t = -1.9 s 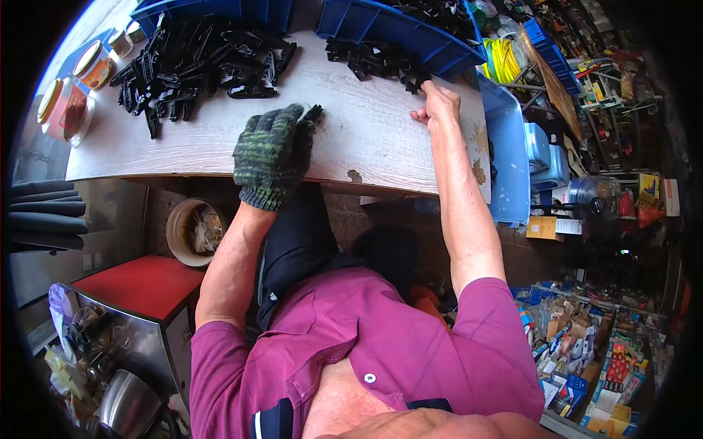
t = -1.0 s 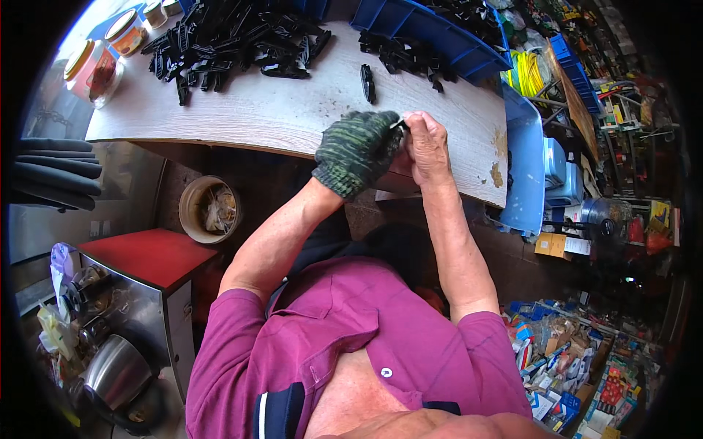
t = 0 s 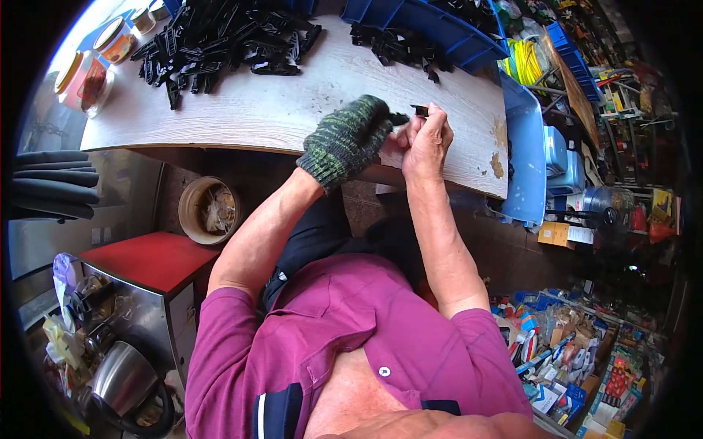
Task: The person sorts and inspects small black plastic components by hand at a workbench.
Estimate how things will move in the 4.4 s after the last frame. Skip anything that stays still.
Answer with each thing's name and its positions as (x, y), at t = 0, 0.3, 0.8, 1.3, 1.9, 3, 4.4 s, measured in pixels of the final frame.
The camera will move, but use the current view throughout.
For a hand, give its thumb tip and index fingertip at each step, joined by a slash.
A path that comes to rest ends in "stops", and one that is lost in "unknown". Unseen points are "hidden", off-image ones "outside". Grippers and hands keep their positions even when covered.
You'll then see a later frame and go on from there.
long black plastic clip half: (398, 119) (406, 117) (464, 109) (501, 107) hidden hidden hidden
long black plastic clip half: hidden hidden hidden hidden (335, 80) (330, 92) (396, 117)
small black spring clip: (433, 76) (433, 76) (433, 76) (433, 76) (431, 72) (394, 101) (403, 106)
left hand: (385, 122)/(382, 108) (392, 118)/(391, 109) (405, 113)/(399, 93) (311, 91)/(295, 77) (326, 101)/(335, 80) (386, 115)/(387, 91) (384, 121)/(383, 109)
right hand: (436, 104)/(420, 113) (434, 106)/(416, 115) (435, 110)/(429, 128) (506, 109)/(497, 114) (433, 72)/(435, 75) (415, 97)/(415, 105) (424, 100)/(415, 119)

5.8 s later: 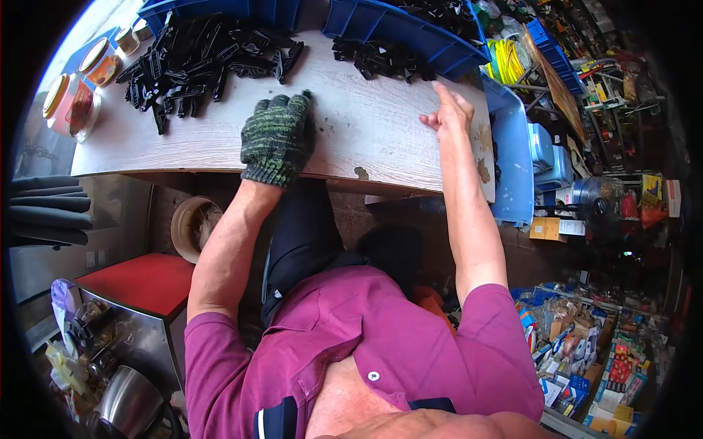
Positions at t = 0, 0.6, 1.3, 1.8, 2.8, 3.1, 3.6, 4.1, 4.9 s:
long black plastic clip half: (306, 95) (319, 104) (311, 110) (360, 118) (376, 130) (381, 131) (442, 112) (485, 103) hidden
small black spring clip: hidden (410, 83) (398, 100) (388, 116) (388, 123) (389, 125) hidden hidden hidden
left hand: (308, 114)/(302, 103) (318, 115)/(312, 96) (364, 137)/(360, 123) (345, 129)/(342, 119) (363, 130)/(363, 122) (368, 130)/(367, 119) (389, 128)/(379, 112) (312, 68)/(314, 58) (324, 92)/(316, 79)
right hand: (438, 82)/(440, 90) (414, 78)/(416, 86) (371, 111)/(370, 126) (399, 109)/(387, 125) (403, 115)/(391, 128) (400, 119)/(391, 133) (411, 117)/(403, 130) (485, 106)/(476, 116) (412, 86)/(417, 97)

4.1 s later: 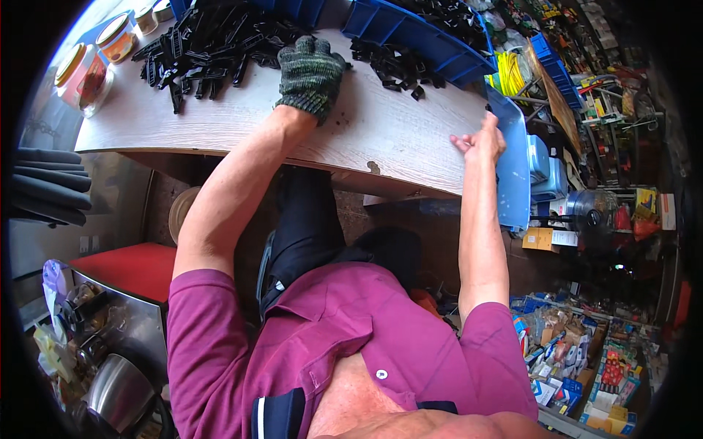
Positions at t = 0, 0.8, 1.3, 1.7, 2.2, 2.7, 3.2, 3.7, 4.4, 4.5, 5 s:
long black plastic clip half: hidden (345, 85) (332, 89) (332, 89) (372, 103) (397, 121) (407, 124) (410, 120) (443, 112) (472, 115) hidden
small black spring clip: (417, 93) (420, 93) (417, 98) (414, 104) (410, 113) (412, 117) (415, 120) (435, 118) (456, 116) (484, 120) hidden
long black plastic clip half: hidden (303, 61) (303, 61) (303, 61) (303, 61) (303, 61) (303, 61) (303, 61) (325, 71) (328, 72) (344, 80)
left hand: (328, 65)/(329, 55) (339, 88)/(332, 75) (388, 118)/(381, 107) (382, 126)/(375, 117) (353, 112)/(350, 103) (384, 119)/(383, 108) (397, 125)/(393, 113) (396, 125)/(393, 113) (320, 61)/(301, 58) (324, 65)/(306, 62) (335, 94)/(337, 80)
right hand: (488, 112)/(479, 121) (420, 90)/(424, 100) (390, 104)/(389, 117) (393, 101)/(388, 117) (419, 106)/(407, 119) (421, 112)/(407, 116) (426, 116)/(415, 126) (420, 117)/(413, 130) (462, 112)/(451, 124) (487, 116)/(476, 126) (437, 85)/(444, 90)

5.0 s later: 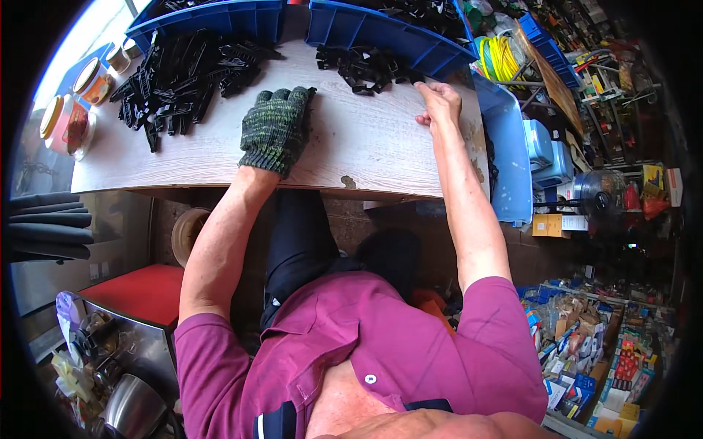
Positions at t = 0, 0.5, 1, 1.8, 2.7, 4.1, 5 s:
small black spring clip: (416, 78) (410, 80) (399, 92) (373, 122) (390, 130) hidden hidden
left hand: (304, 108)/(305, 93) (309, 99)/(301, 86) (363, 128)/(369, 111) (314, 102)/(299, 91) (378, 131)/(373, 115) (289, 108)/(299, 91) (298, 91)/(294, 72)
right hand: (417, 82)/(426, 86) (415, 81)/(417, 83) (375, 118)/(373, 128) (381, 114)/(377, 129) (396, 119)/(394, 137) (427, 80)/(430, 86) (416, 79)/(422, 81)

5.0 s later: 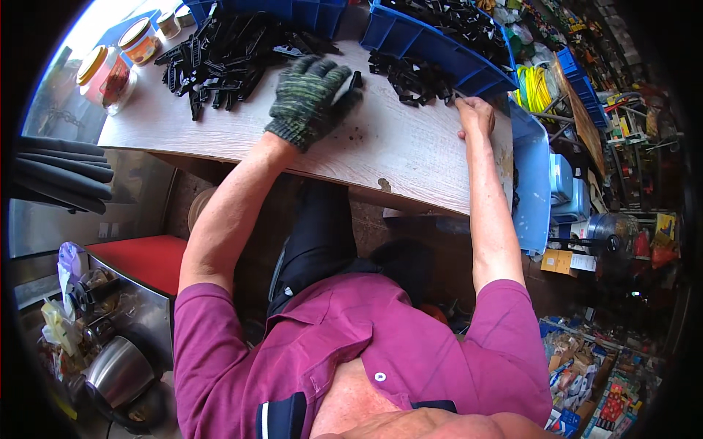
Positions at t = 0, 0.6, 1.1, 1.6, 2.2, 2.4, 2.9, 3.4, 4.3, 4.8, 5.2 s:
long black plastic clip half: (356, 81) (358, 82) (349, 90) (349, 90) (409, 136) (419, 144) (441, 137) (459, 132) hidden hidden hidden
small black spring clip: (456, 97) (426, 128) (407, 137) (412, 134) (430, 134) (429, 136) (450, 136) (469, 135) hidden hidden hidden
long black plastic clip half: hidden (306, 75) (306, 75) (306, 75) (306, 75) (306, 75) (306, 75) (324, 83) (350, 95) (341, 97) (341, 97)
small black spring clip: hidden hidden hidden hidden hidden hidden hidden hidden (448, 98) (438, 108) (428, 117)
left hand: (349, 89)/(348, 70) (354, 99)/(353, 82) (401, 131)/(401, 121) (390, 112)/(379, 98) (397, 138)/(393, 128) (408, 146)/(403, 138) (424, 142)/(418, 125) (323, 75)/(312, 67) (344, 96)/(339, 85) (400, 128)/(406, 110) (400, 123)/(397, 115)
right hand: (457, 98)/(462, 100) (433, 123)/(433, 131) (412, 132)/(407, 137) (421, 126)/(415, 141) (443, 128)/(435, 147) (443, 130)/(434, 148) (441, 134)/(431, 144) (480, 130)/(469, 141) (448, 98)/(449, 102) (421, 129)/(418, 135) (411, 127)/(404, 130)

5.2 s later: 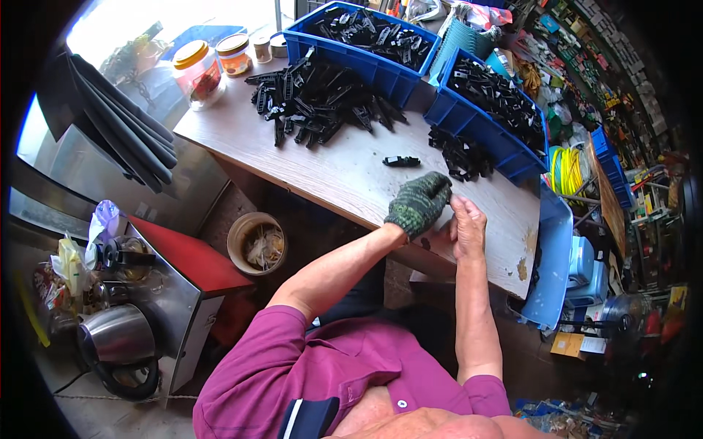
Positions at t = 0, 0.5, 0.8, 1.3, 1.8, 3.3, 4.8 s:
long black plastic clip half: (401, 161) (410, 158) (450, 203) (456, 206) (458, 210) hidden hidden
small black spring clip: (470, 190) (456, 201) (468, 205) (464, 206) (468, 211) hidden hidden
long black plastic clip half: hidden hidden hidden hidden hidden (400, 150) (414, 161)
small black spring clip: hidden hidden hidden hidden hidden (482, 167) (453, 192)
left hand: (447, 191)/(445, 184) (407, 163)/(399, 150) (435, 203)/(436, 193) (448, 203)/(448, 193) (424, 154)/(417, 136) (388, 153)/(383, 147) (406, 167)/(400, 158)
right hand: (455, 196)/(448, 198) (465, 193)/(459, 208) (477, 198)/(466, 212) (476, 201)/(464, 210) (479, 203)/(468, 211) (484, 166)/(487, 168) (464, 186)/(454, 200)

